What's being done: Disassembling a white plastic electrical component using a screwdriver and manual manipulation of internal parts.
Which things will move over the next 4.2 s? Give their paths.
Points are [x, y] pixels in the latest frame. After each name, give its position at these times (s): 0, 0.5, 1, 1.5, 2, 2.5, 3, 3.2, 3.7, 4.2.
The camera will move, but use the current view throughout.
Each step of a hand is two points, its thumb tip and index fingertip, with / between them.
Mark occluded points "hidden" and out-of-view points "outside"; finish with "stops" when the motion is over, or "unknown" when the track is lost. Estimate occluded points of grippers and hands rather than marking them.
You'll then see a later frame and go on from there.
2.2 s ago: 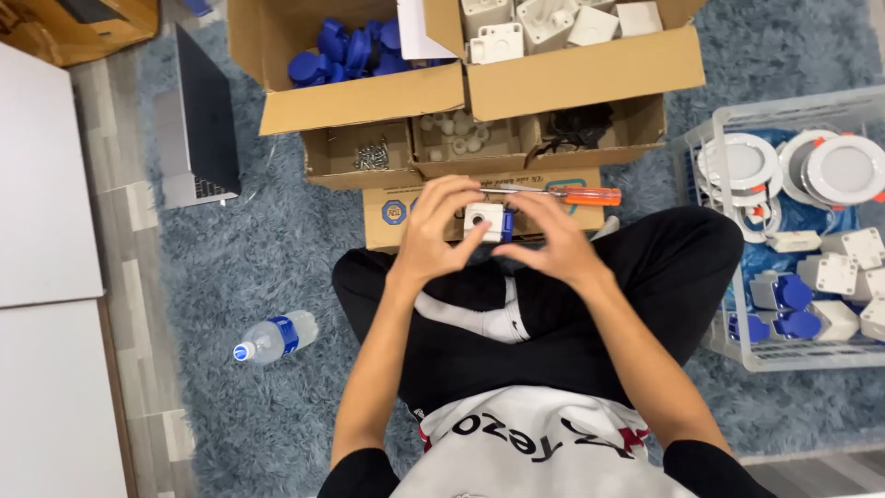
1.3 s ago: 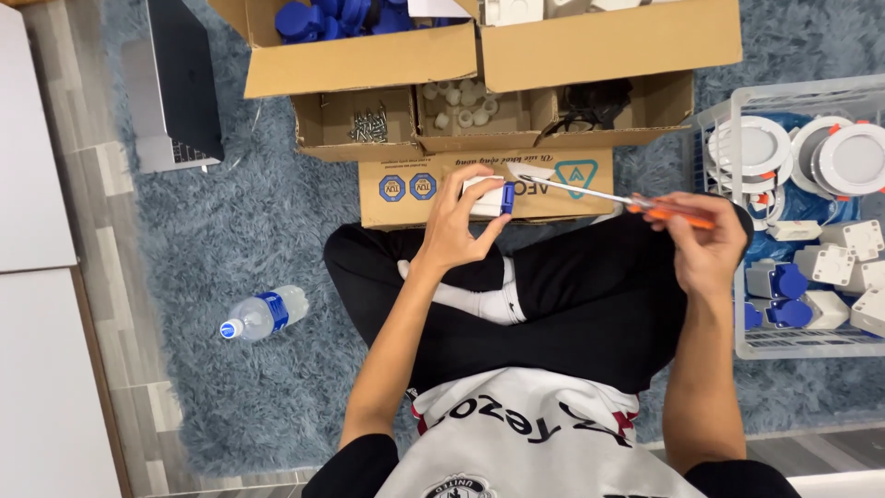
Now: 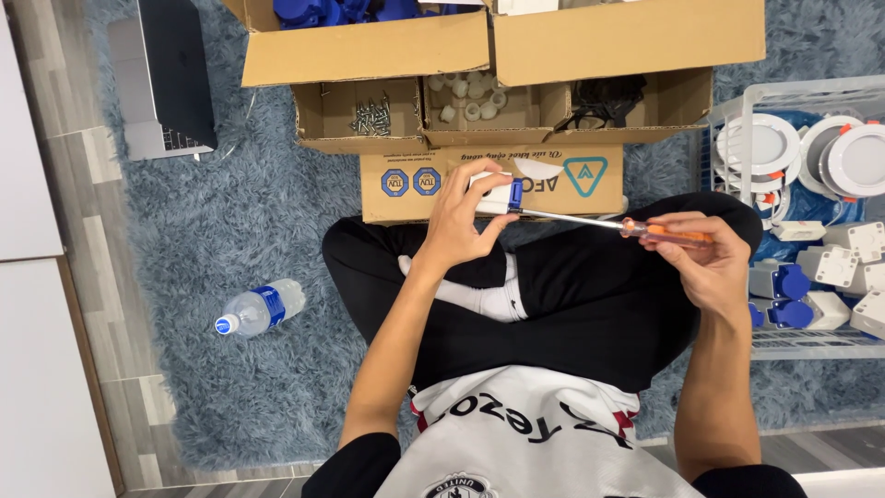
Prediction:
right hand: [660, 247]/[671, 230] [659, 232]/[651, 226] [664, 227]/[649, 218] [650, 249]/[662, 231] [655, 237]/[654, 228] [657, 231]/[653, 226] [669, 218]/[646, 226] [657, 233]/[653, 226] [666, 225]/[651, 229] [648, 253]/[663, 228]

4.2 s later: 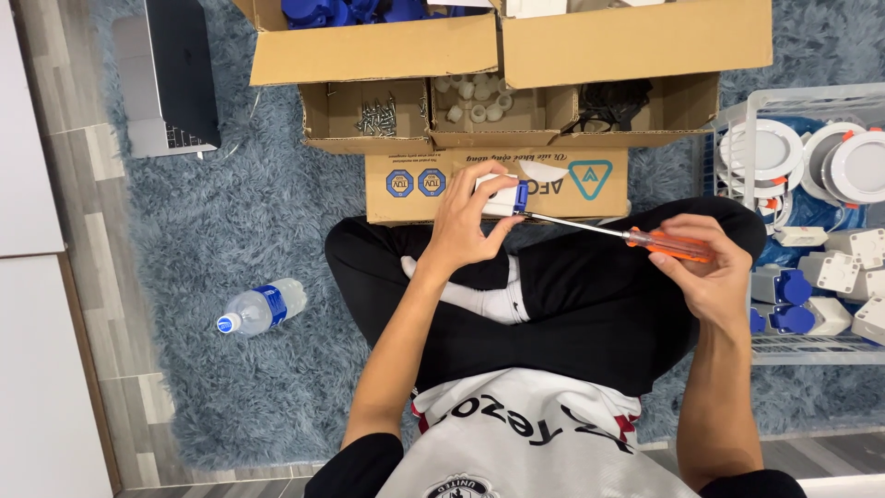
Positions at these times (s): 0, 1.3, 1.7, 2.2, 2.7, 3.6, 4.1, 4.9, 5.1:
orange-handled screwdriver: [621, 235] [621, 238] [634, 235] [653, 222] [653, 219] [643, 223] [632, 220] stops
left hand: [521, 212]/[513, 181] [514, 211]/[510, 177] [524, 207]/[522, 182] [435, 150]/[443, 149] [467, 164]/[448, 155] [512, 210]/[516, 188] [529, 219]/[524, 188] stops
right hand: [653, 258]/[668, 233] [652, 259]/[664, 242] [668, 261]/[681, 251] [693, 254]/[705, 245] [708, 242]/[710, 228] [711, 232]/[709, 225] [695, 229]/[694, 222] [679, 232]/[672, 222] [671, 243]/[677, 223]

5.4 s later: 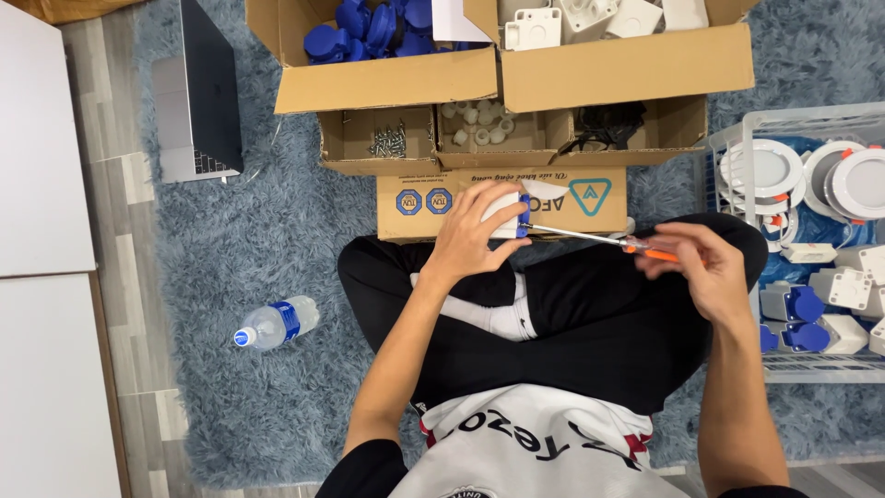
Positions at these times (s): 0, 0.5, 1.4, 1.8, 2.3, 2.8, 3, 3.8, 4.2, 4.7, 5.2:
left hand: [531, 239]/[524, 205] [530, 238]/[524, 206] [529, 237]/[524, 206] [529, 238]/[523, 206] [529, 237]/[522, 207] [529, 236]/[531, 204] [529, 235]/[531, 203] [529, 236]/[531, 204] [521, 230]/[529, 203] stops
right hand: [678, 243]/[657, 230] [661, 263]/[672, 241] [670, 236]/[657, 240] [658, 260]/[665, 237] [665, 252]/[664, 243] [660, 246]/[654, 241] [657, 259]/[664, 243] [662, 250]/[658, 235] [660, 256]/[667, 241] [666, 240]/[662, 233] [658, 260]/[668, 243]

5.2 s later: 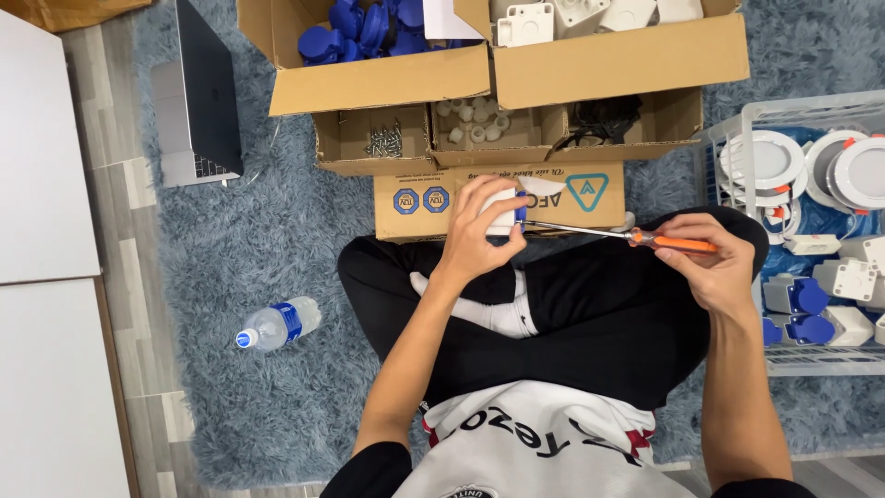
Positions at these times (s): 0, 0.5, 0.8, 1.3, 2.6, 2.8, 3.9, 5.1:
orange-handled screwdriver: [624, 237] [634, 237] [647, 229] [649, 225] [636, 229] [632, 230] [625, 234] [624, 235]
left hand: [515, 222]/[527, 201] [524, 219]/[530, 210] [482, 194]/[487, 191] [420, 156]/[403, 158] [535, 230]/[522, 211] [530, 227]/[524, 209] stops
right hand: [658, 254]/[668, 237] [668, 258]/[680, 242] [686, 250]/[699, 235] [704, 243]/[701, 228] [704, 234]/[699, 226] [695, 233]/[691, 225] [665, 257]/[675, 243] [669, 229]/[664, 227]

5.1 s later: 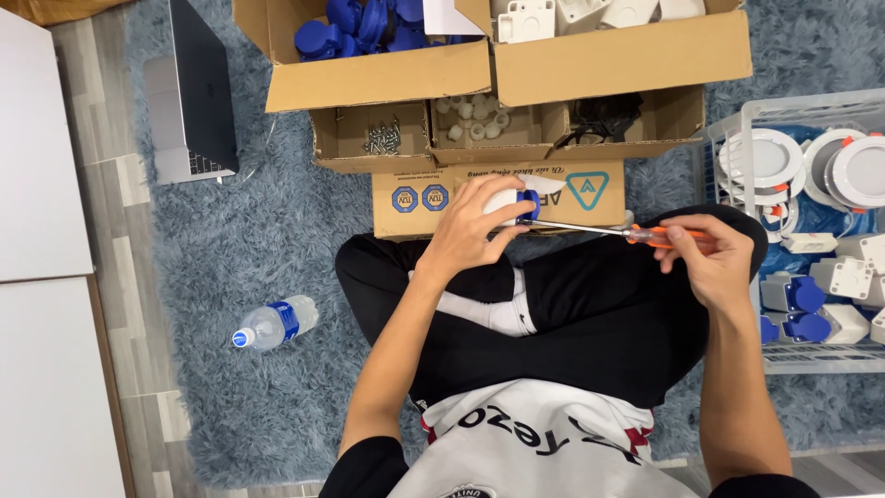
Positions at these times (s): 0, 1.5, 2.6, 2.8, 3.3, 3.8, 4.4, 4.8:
right hand: [669, 227]/[664, 225] [669, 242]/[676, 217] [667, 222]/[660, 220] [666, 236]/[672, 220] [675, 218]/[669, 216] [681, 213]/[665, 216] [676, 231]/[682, 205] [682, 226]/[683, 216]

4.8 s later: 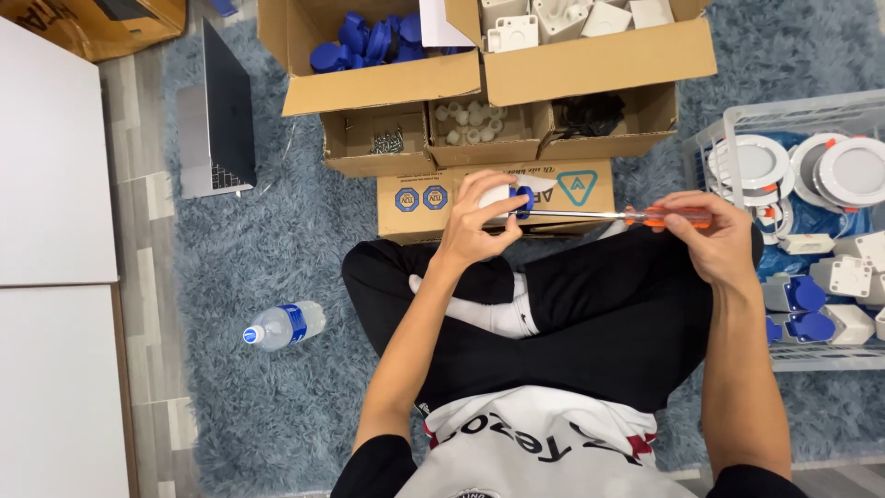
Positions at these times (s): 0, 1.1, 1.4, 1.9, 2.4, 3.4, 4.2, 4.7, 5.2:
orange-handled screwdriver: [619, 214] [641, 202] [642, 203] [639, 212] [625, 213] [619, 212] stops
left hand: [512, 210]/[527, 200] [409, 139]/[401, 142] [483, 190]/[470, 178] [526, 221]/[511, 182] [522, 216]/[513, 196] [522, 213]/[524, 195] stops
right hand: [667, 215]/[667, 206] [703, 223]/[705, 211] [698, 219]/[698, 208] [703, 213]/[705, 208] [684, 213]/[684, 208] [675, 207]/[673, 205] [657, 214]/[652, 213] [652, 226]/[651, 202] [652, 230]/[662, 204]

